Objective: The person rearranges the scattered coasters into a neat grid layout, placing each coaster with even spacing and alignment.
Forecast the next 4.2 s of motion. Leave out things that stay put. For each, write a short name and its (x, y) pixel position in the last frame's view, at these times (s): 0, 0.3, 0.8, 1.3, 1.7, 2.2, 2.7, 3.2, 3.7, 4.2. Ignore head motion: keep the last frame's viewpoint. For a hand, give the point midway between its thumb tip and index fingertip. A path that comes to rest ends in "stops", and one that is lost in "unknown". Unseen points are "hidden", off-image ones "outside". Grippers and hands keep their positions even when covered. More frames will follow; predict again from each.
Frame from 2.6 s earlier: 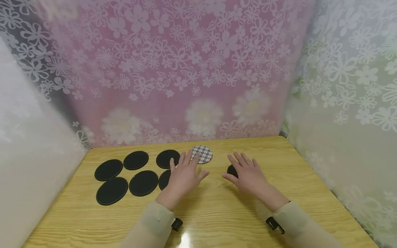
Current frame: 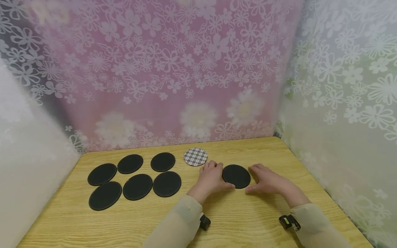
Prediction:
round black coaster: (236, 176) (236, 176) (236, 176) (237, 175) (234, 174) (226, 172) stops
left hand: (232, 176) (233, 177) (232, 178) (232, 178) (229, 176) (221, 173) stops
right hand: (251, 179) (250, 179) (249, 179) (248, 179) (245, 177) (236, 176) stops

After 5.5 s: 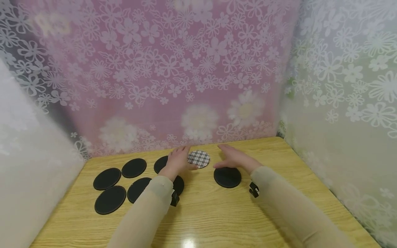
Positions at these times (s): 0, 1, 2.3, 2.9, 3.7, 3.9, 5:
round plaid coaster: (198, 159) (198, 159) (199, 158) (200, 157) (212, 153) (215, 153) (220, 155)
left hand: (199, 155) (196, 162) (197, 162) (199, 160) (209, 156) (212, 155) (217, 157)
right hand: (220, 154) (211, 158) (210, 160) (211, 158) (223, 155) (226, 154) (232, 155)

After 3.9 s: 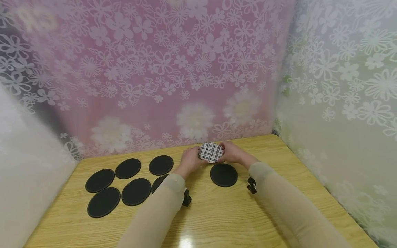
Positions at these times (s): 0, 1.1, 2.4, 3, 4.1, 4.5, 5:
left hand: (208, 154) (213, 156) (213, 156) (204, 158) (175, 173) (172, 176) (167, 184)
right hand: (222, 153) (228, 154) (229, 153) (226, 152) (195, 170) (185, 177) (181, 182)

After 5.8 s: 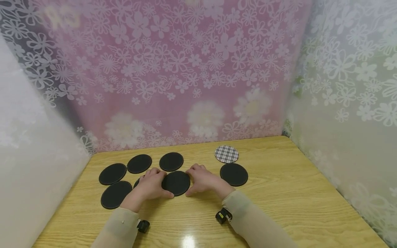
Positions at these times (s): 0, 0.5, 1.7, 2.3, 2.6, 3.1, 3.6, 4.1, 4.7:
round black coaster: (176, 183) (176, 183) (179, 182) (180, 179) (181, 179) (185, 176) (195, 171) (204, 169) (206, 171)
left hand: (175, 184) (175, 185) (176, 184) (177, 181) (178, 182) (182, 178) (193, 173) (201, 171) (203, 173)
right hand: (190, 183) (190, 182) (192, 183) (194, 179) (194, 179) (198, 176) (208, 170) (216, 169) (217, 171)

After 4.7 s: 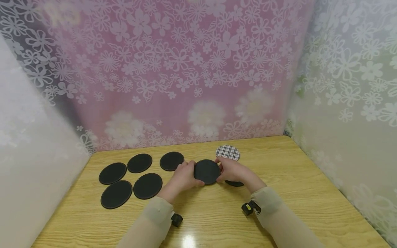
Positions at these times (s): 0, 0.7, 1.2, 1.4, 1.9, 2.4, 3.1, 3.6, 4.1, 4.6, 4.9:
left hand: (204, 173) (205, 175) (205, 176) (205, 176) (205, 176) (205, 177) (206, 177) (204, 172) (191, 161) (177, 156) (174, 158)
right hand: (218, 171) (219, 173) (220, 174) (221, 174) (221, 174) (220, 174) (220, 174) (219, 171) (211, 160) (198, 156) (192, 156)

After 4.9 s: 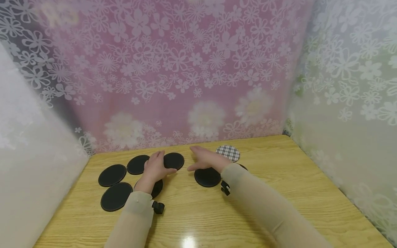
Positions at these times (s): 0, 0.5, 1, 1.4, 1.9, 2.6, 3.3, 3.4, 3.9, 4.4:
round black coaster: (172, 162) (172, 162) (173, 162) (173, 162) (173, 162) (174, 162) (174, 159) (174, 159) (179, 155) (193, 151)
left hand: (174, 159) (172, 162) (171, 164) (171, 165) (172, 167) (172, 166) (172, 162) (173, 161) (177, 158) (191, 153)
right hand: (192, 156) (187, 160) (184, 162) (185, 163) (186, 165) (187, 164) (187, 161) (187, 161) (191, 157) (205, 153)

